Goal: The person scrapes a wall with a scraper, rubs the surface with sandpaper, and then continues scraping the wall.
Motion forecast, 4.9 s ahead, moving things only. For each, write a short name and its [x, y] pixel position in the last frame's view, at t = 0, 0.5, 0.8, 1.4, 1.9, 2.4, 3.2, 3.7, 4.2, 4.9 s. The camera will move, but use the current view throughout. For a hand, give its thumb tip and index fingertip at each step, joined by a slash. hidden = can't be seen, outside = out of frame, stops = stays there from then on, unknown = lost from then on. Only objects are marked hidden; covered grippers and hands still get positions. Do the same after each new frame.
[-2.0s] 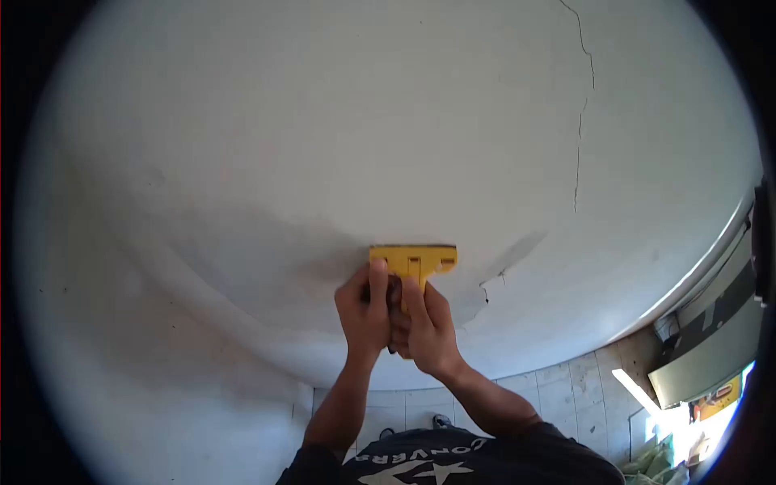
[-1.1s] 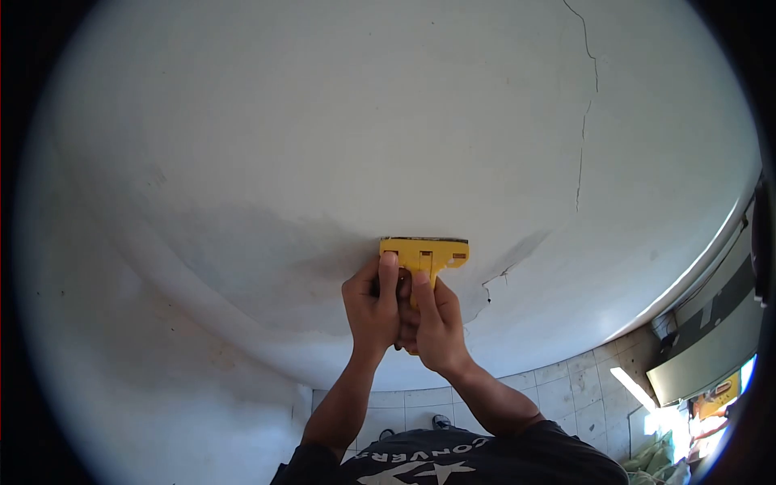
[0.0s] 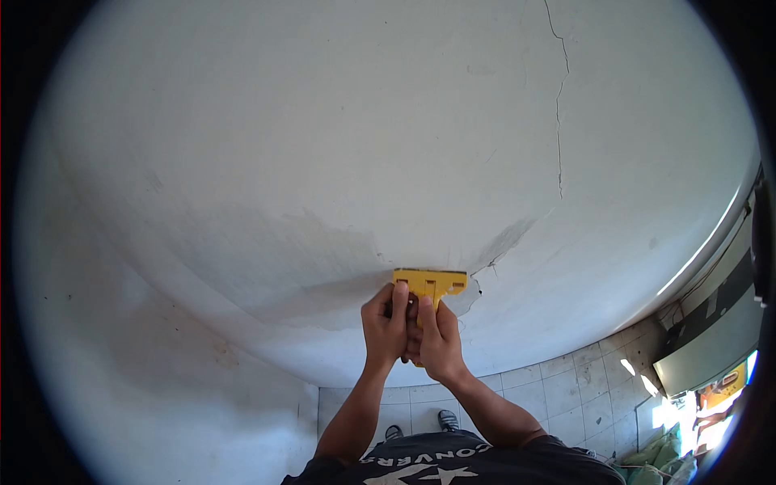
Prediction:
yellow scraper: [429, 292] [429, 292] [425, 291] [417, 284] [414, 279] [416, 289] [418, 289] [421, 294] [419, 296] [404, 265]
brown sandpaper piece: [411, 312] [412, 312] [407, 310] [398, 305] [396, 300] [398, 310] [401, 309] [406, 314] [403, 316] [384, 289]
left hand: [402, 281]/[409, 302] [401, 283]/[409, 301] [396, 280]/[405, 299] [386, 277]/[395, 292] [383, 264]/[394, 282] [384, 280]/[398, 300] [386, 281]/[401, 303] [394, 291]/[404, 310] [389, 288]/[401, 304] [369, 261]/[385, 283]
right hand: [429, 295]/[416, 314] [429, 296]/[417, 315] [423, 294]/[412, 314] [417, 290]/[404, 311] [414, 287]/[403, 307] [416, 296]/[404, 316] [419, 296]/[410, 317] [425, 300]/[415, 320] [420, 294]/[411, 315] [407, 276]/[396, 302]

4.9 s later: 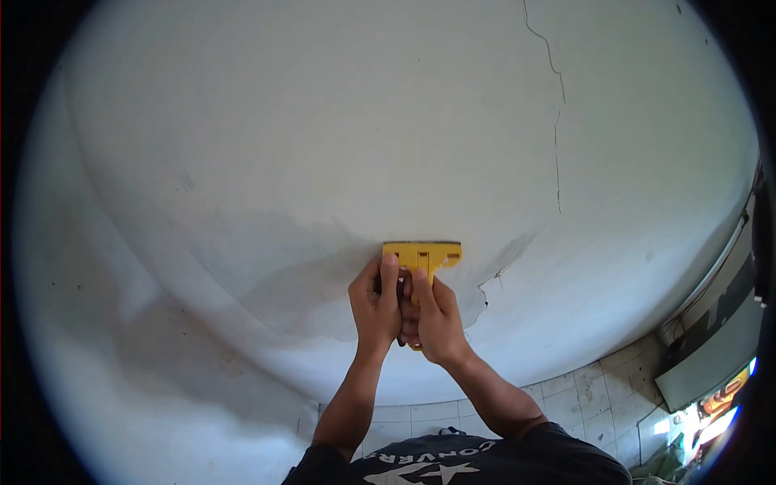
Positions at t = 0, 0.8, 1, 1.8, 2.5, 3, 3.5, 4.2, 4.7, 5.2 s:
yellow scraper: [422, 267] [428, 325] [433, 371] [432, 405] [416, 397] [405, 408] [457, 341] [448, 311] [446, 298] [442, 296]
brown sandpaper piece: [404, 289] [410, 364] [402, 396] [377, 387] [367, 398] [356, 385] [389, 363] [425, 336] [430, 320] [426, 318]
left hand: [392, 262]/[403, 284] [400, 317]/[404, 329] [383, 355]/[387, 363] [368, 392]/[378, 384] [355, 401]/[368, 397] [347, 393]/[355, 389] [379, 352]/[387, 350] [431, 312]/[433, 320] [428, 295]/[430, 314] [420, 291]/[425, 309]
right hand: [425, 276]/[414, 300] [417, 334]/[412, 342] [407, 386]/[414, 385] [429, 413]/[423, 408] [415, 409]/[427, 397] [408, 417]/[414, 416] [467, 344]/[441, 347] [452, 319]/[434, 326] [451, 303]/[438, 317] [444, 302]/[431, 315]

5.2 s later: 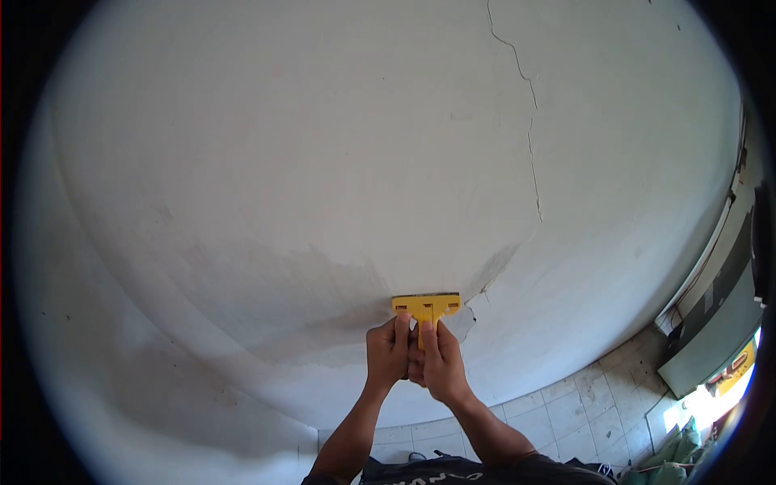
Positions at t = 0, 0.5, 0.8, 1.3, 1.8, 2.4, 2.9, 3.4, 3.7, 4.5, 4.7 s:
yellow scraper: [427, 315] [424, 319] [420, 316] [418, 315] [413, 293] [401, 277] [389, 279] [390, 284] [398, 290] [389, 278] [393, 299]
brown sandpaper piece: [412, 338] [410, 341] [407, 338] [404, 336] [398, 311] [384, 292] [373, 295] [374, 300] [382, 305] [372, 298] [378, 318]
left hand: [404, 312]/[411, 329] [400, 314]/[405, 333] [396, 314]/[403, 332] [392, 312]/[399, 331] [387, 291]/[401, 315] [367, 271]/[389, 302] [360, 279]/[382, 307] [360, 280]/[384, 302] [367, 280]/[395, 302] [355, 267]/[382, 288] [361, 288]/[386, 308]
right hand: [429, 321]/[416, 335] [423, 322]/[412, 336] [422, 322]/[411, 337] [418, 322]/[406, 336] [415, 302]/[402, 319] [405, 288]/[387, 300] [390, 291]/[381, 305] [390, 291]/[381, 308] [398, 297]/[390, 311] [391, 291]/[380, 303] [392, 305]/[378, 316]

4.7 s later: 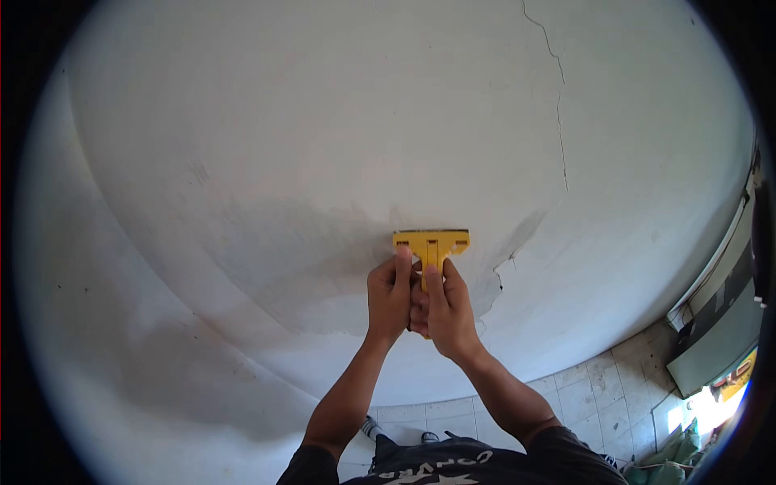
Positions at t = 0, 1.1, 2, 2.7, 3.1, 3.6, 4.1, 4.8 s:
yellow scraper: [432, 257] [414, 256] [404, 240] [410, 227] [422, 252] [421, 246] [415, 221] [433, 254]
brown sandpaper piece: [416, 276] [398, 270] [387, 258] [393, 244] [405, 266] [405, 261] [399, 237] [419, 269]
left hand: [402, 245]/[422, 268] [379, 242]/[402, 267] [371, 226]/[393, 255] [376, 220]/[403, 250] [392, 243]/[408, 268] [393, 236]/[409, 261] [382, 215]/[406, 246] [404, 238]/[421, 259]
right hand: [432, 262]/[418, 274] [410, 259]/[393, 261] [402, 249]/[388, 255] [411, 238]/[397, 244] [418, 258]/[413, 270] [420, 254]/[412, 262] [418, 233]/[405, 245] [431, 256]/[424, 266]

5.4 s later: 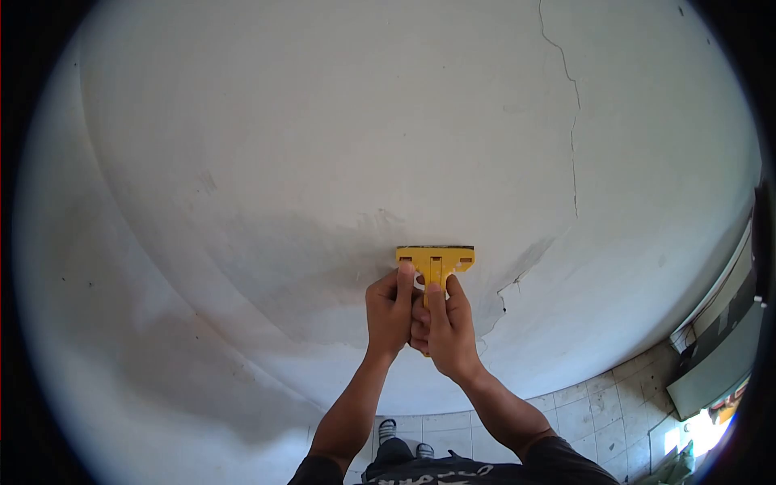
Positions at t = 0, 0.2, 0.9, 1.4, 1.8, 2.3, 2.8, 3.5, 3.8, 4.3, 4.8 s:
yellow scraper: [435, 274] [434, 266] [416, 239] [451, 456] [452, 428] [367, 455] [444, 431] [485, 380] [481, 351] [463, 329] [474, 318]
brown sandpaper piece: [418, 285] [417, 280] [396, 258] [363, 442] [359, 437] [351, 444] [398, 445] [429, 424] [439, 393] [441, 383] [444, 370]
left hand: [403, 257]/[419, 280] [397, 243]/[418, 269] [380, 224]/[405, 255] [356, 416]/[357, 433] [352, 422]/[350, 424] [345, 434]/[350, 430] [392, 439]/[399, 440] [421, 414]/[425, 410] [435, 370]/[437, 375] [473, 328]/[481, 338] [483, 320]/[485, 335]
right hand: [433, 280]/[421, 288] [431, 265]/[420, 274] [416, 256]/[398, 258] [451, 455]/[451, 448] [451, 425]/[445, 437] [365, 456]/[373, 471] [437, 432]/[439, 442] [482, 391]/[488, 385] [479, 369]/[501, 345] [454, 356]/[475, 331] [463, 343]/[487, 322]

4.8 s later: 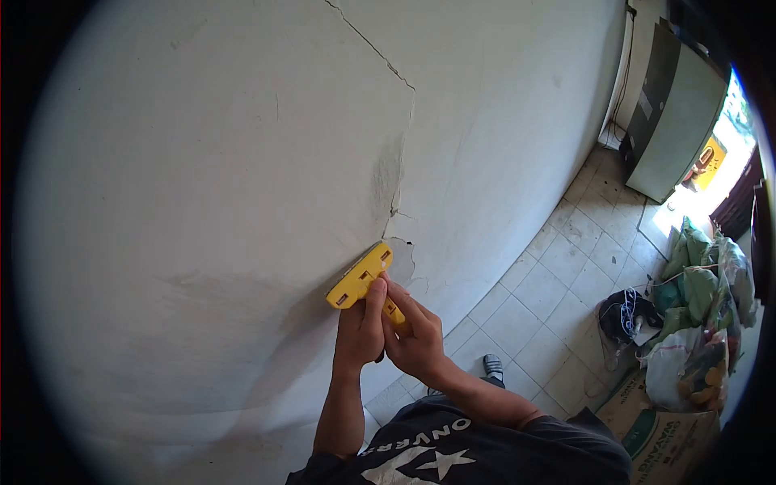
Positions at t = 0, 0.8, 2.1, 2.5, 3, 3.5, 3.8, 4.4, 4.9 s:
yellow scraper: [369, 284] [372, 280] [354, 259] [358, 254] [356, 234] [353, 237] [349, 230] [354, 215] [367, 215]
left hand: [378, 281]/[397, 288] [377, 273]/[390, 271] [356, 266]/[372, 262] [365, 255]/[378, 252] [353, 236]/[372, 232] [354, 231]/[373, 226] [344, 223]/[362, 216] [356, 212]/[369, 204] [366, 200]/[382, 200]
right hand: [378, 315]/[383, 280] [383, 305]/[390, 268] [370, 305]/[375, 258] [374, 295]/[378, 245] [369, 276]/[375, 223] [371, 277]/[373, 222] [366, 273]/[370, 219] [371, 264]/[373, 206] [380, 255]/[385, 199]

